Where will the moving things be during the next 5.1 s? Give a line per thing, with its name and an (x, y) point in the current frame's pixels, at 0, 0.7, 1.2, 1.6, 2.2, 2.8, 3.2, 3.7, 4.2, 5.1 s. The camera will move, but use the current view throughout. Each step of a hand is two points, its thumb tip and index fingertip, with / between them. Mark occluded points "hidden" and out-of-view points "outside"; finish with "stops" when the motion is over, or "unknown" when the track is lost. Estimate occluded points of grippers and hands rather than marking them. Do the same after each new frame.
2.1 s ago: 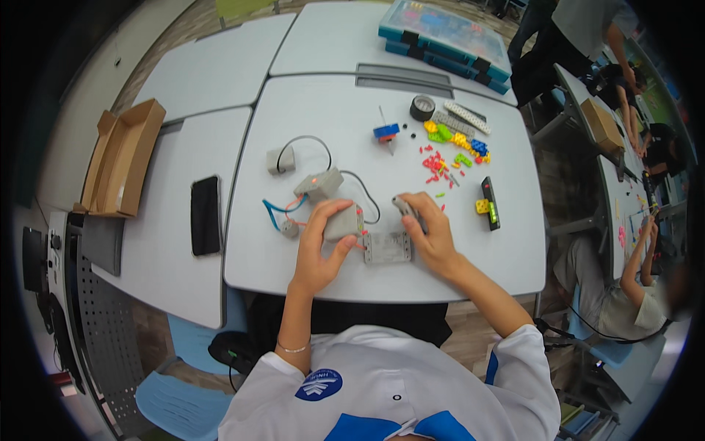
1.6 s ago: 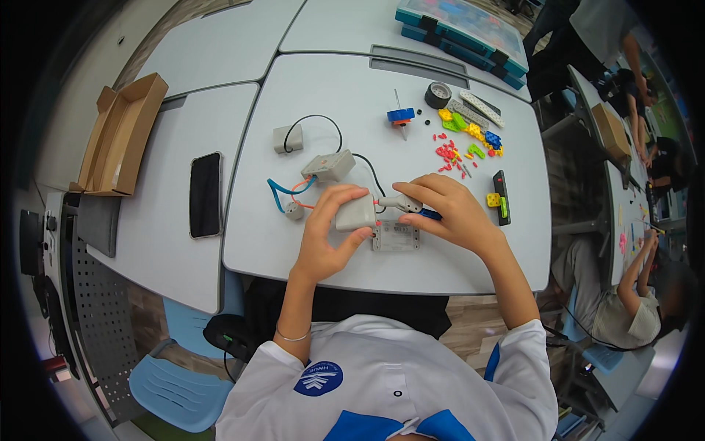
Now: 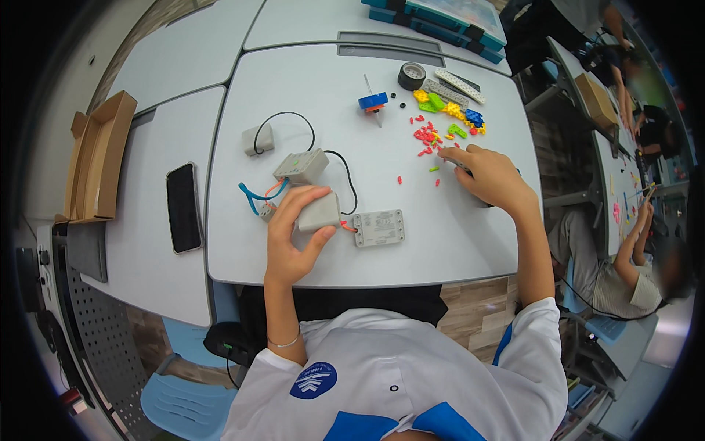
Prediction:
gray motor block: (318, 212) (314, 208) (320, 212) (330, 214) (298, 209) (320, 208) stops
gray pliers with blue handles: (460, 165) (398, 213) (371, 224) (369, 226) (435, 200) (462, 162) (458, 160) (458, 161) (460, 161) (401, 225)
small red pin: hidden (339, 218) (345, 221) (376, 207) (410, 192) hidden hidden hidden hidden hidden
left hand: (334, 228)/(325, 192) (330, 225)/(316, 186) (337, 230)/(327, 191) (345, 234)/(339, 194) (325, 225)/(308, 186) (333, 223)/(322, 189) (331, 226)/(319, 190) (337, 229)/(323, 195) stops
right hand: (462, 170)/(447, 156) (407, 226)/(382, 183) (381, 236)/(350, 198) (379, 241)/(365, 215) (431, 213)/(420, 190) (458, 173)/(450, 145) (456, 173)/(447, 147) (455, 171)/(444, 145) (459, 173)/(455, 144) (394, 243)/(389, 206)

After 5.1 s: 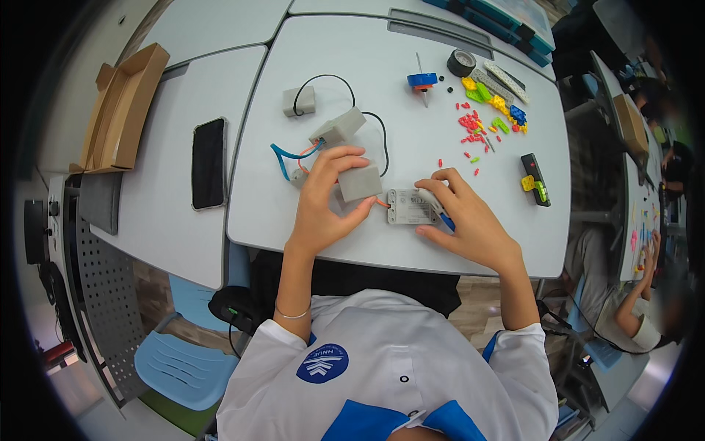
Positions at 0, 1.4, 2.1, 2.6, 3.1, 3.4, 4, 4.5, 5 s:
gray motor block: (359, 182) (399, 183) (401, 186) (392, 179) (387, 177) (391, 180) (390, 179) (390, 178) (394, 184)
gray pliers with blue handles: (436, 209) (427, 221) (425, 221) (431, 231) (494, 166) (496, 166) (453, 202) (422, 212) (417, 214)
small red pin: hidden (410, 196) (413, 205) (415, 213) hidden hidden hidden hidden hidden
small red pin: hidden (405, 201) (399, 200) (395, 199) (393, 195) (396, 196) (397, 193) (399, 193) (434, 181)
left hand: (369, 199)/(366, 165) (396, 195)/(419, 174) (394, 196)/(421, 180) (379, 185)/(406, 167) (382, 187)/(404, 162) (382, 192)/(405, 166) (383, 191)/(402, 161) (382, 190)/(403, 161) (383, 194)/(410, 171)
right hand: (426, 226)/(427, 188) (417, 230)/(417, 228) (415, 227)/(414, 236) (426, 236)/(427, 255) (482, 168)/(494, 158) (484, 167)/(494, 151) (442, 207)/(448, 199) (412, 222)/(414, 208) (408, 222)/(415, 204)

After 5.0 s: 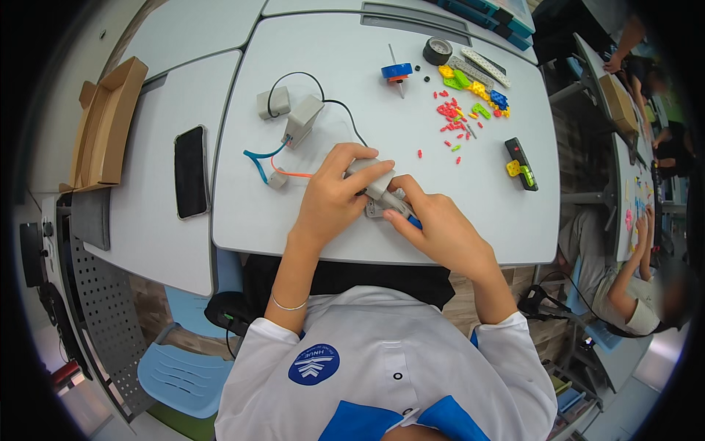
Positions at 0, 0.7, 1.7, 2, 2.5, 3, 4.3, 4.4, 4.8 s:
gray motor block: (373, 179) (372, 169) (280, 154) (234, 161) (222, 168) (226, 187) (241, 184) stops
gray pliers with blue handles: (399, 207) (478, 175) (479, 154) (480, 152) (435, 182) (412, 153) (437, 132) (436, 134) (424, 146)
flat gray battery box with orange cable: (381, 206) (381, 206) (381, 206) (381, 206) (381, 206) (381, 206) (376, 183) (358, 175) (225, 190)
small red pin: (414, 173) (463, 154) hidden hidden hidden hidden hidden hidden hidden
left hand: (363, 189)/(388, 164) (362, 182)/(381, 148) (298, 144)/(285, 132) (242, 147)/(229, 140) (217, 162)/(212, 153) (215, 180)/(214, 173) (379, 204)/(355, 157) (360, 202)/(333, 153) (196, 199)/(219, 159)
right hand: (390, 216)/(396, 197) (464, 177)/(466, 163) (468, 155)/(475, 137) (467, 152)/(470, 127) (427, 188)/(434, 172) (405, 158)/(417, 150) (431, 135)/(440, 130) (431, 137)/(440, 132) (419, 149)/(427, 143)

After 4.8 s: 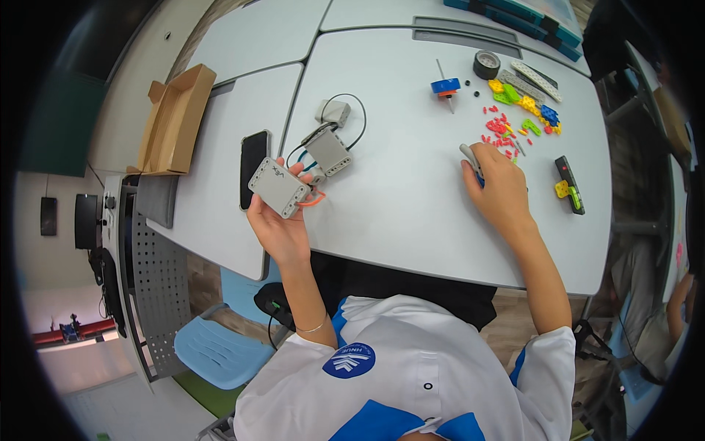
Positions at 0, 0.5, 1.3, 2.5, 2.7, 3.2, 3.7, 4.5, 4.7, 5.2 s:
gray pliers with blue handles: (473, 162) (446, 181) (381, 143) (466, 166) (455, 178) (474, 165) (514, 151) (523, 156) (519, 158) (517, 151)
flat gray battery box with orange cable: (279, 189) (320, 184) (288, 198) (328, 92) (328, 106) (314, 114) stops
gray controller hub with cables: (328, 151) (328, 151) (345, 146) (367, 69) stops
blue wheel on a gray axle: (445, 86) (445, 86) (445, 86) (445, 86) (445, 86) (446, 86) (475, 127) (487, 139) (485, 139) (473, 136)
small orange wheel: (447, 94) (447, 94) (447, 94) (447, 94) (447, 94) (445, 94) (485, 132) (495, 143) (495, 144) (484, 142)
left hand: (255, 194)/(279, 161) (290, 188)/(313, 154) (274, 188)/(284, 179) (319, 83)/(303, 78) (310, 79)/(294, 69) (437, 97)/(459, 78) (483, 158)/(486, 107) (485, 165)/(501, 122) (483, 165)/(497, 123) (474, 167)/(484, 123)
right hand: (468, 165)/(475, 159) (438, 188)/(439, 170) (383, 152)/(377, 141) (463, 167)/(462, 158) (455, 180)/(452, 169) (470, 166)/(470, 154) (492, 144)/(499, 130) (499, 154)/(507, 144) (494, 157)/(505, 145) (485, 149)/(491, 146)

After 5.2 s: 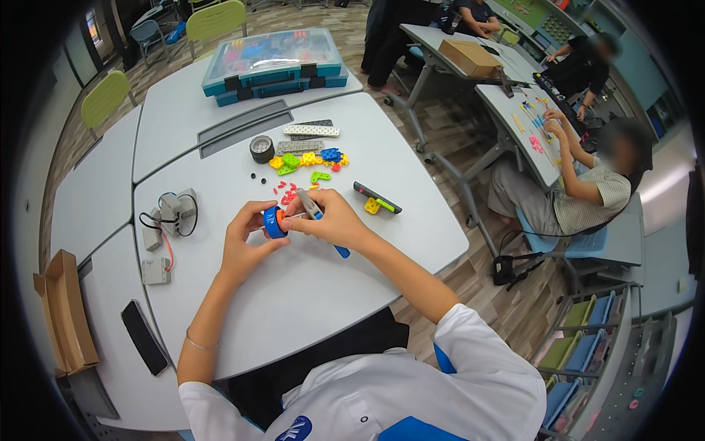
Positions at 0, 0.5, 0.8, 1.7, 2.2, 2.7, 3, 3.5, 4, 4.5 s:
gray pliers with blue handles: (312, 208) (311, 209) (309, 208) (310, 209) (314, 203) (307, 213) (307, 209) (308, 221) (321, 217) (308, 179)
blue wheel on a gray axle: (272, 222) (275, 230) (277, 228) (271, 233) (268, 227) (261, 234) (258, 232) (260, 250) (248, 264) (208, 243)
small orange wheel: (282, 220) (286, 225) (287, 226) (281, 231) (279, 226) (271, 232) (269, 232) (271, 247) (257, 259) (211, 236)
left hand: (288, 244)/(276, 204) (290, 246)/(276, 211) (288, 245)/(278, 211) (281, 248)/(271, 216) (280, 244)/(267, 212) (272, 253)/(258, 221) (270, 253)/(255, 222) (268, 250)/(265, 249) (239, 255)/(244, 260) (211, 238)/(216, 238)
right hand: (284, 227)/(291, 219) (290, 227)/(292, 224) (291, 228)/(295, 225) (294, 231)/(297, 227) (295, 222)/(296, 219) (281, 232)/(288, 228) (283, 233)/(291, 230) (286, 246)/(292, 242) (306, 225)/(311, 223) (290, 197)/(301, 194)

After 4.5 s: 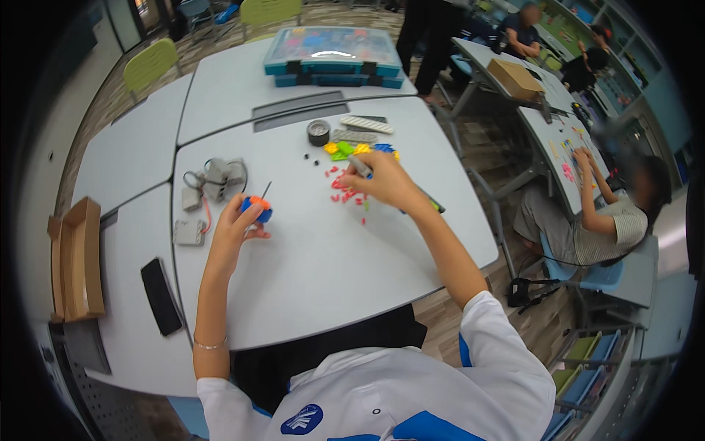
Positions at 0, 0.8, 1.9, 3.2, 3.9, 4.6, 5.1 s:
gray pliers with blue handles: (361, 168) (338, 137) (343, 221) (335, 218) (368, 184) (375, 179) (367, 191)
blue wheel on a gray axle: (256, 211) (270, 208) (305, 237) (297, 239) (266, 219) (267, 214) (288, 215)
small orange wheel: (260, 204) (272, 200) (315, 234) (307, 236) (344, 190) (360, 164) (343, 178)
left hand: (260, 205)/(262, 207) (271, 204)/(279, 200) (312, 252)/(319, 221) (309, 257)/(289, 214) (275, 232)/(257, 204) (258, 211)/(273, 195) (298, 229)/(286, 197)
right hand: (342, 181)/(352, 181) (325, 148)/(331, 147) (324, 247)/(311, 222) (311, 245)/(309, 223) (339, 198)/(341, 186) (370, 152)/(346, 166) (352, 164)/(334, 185)

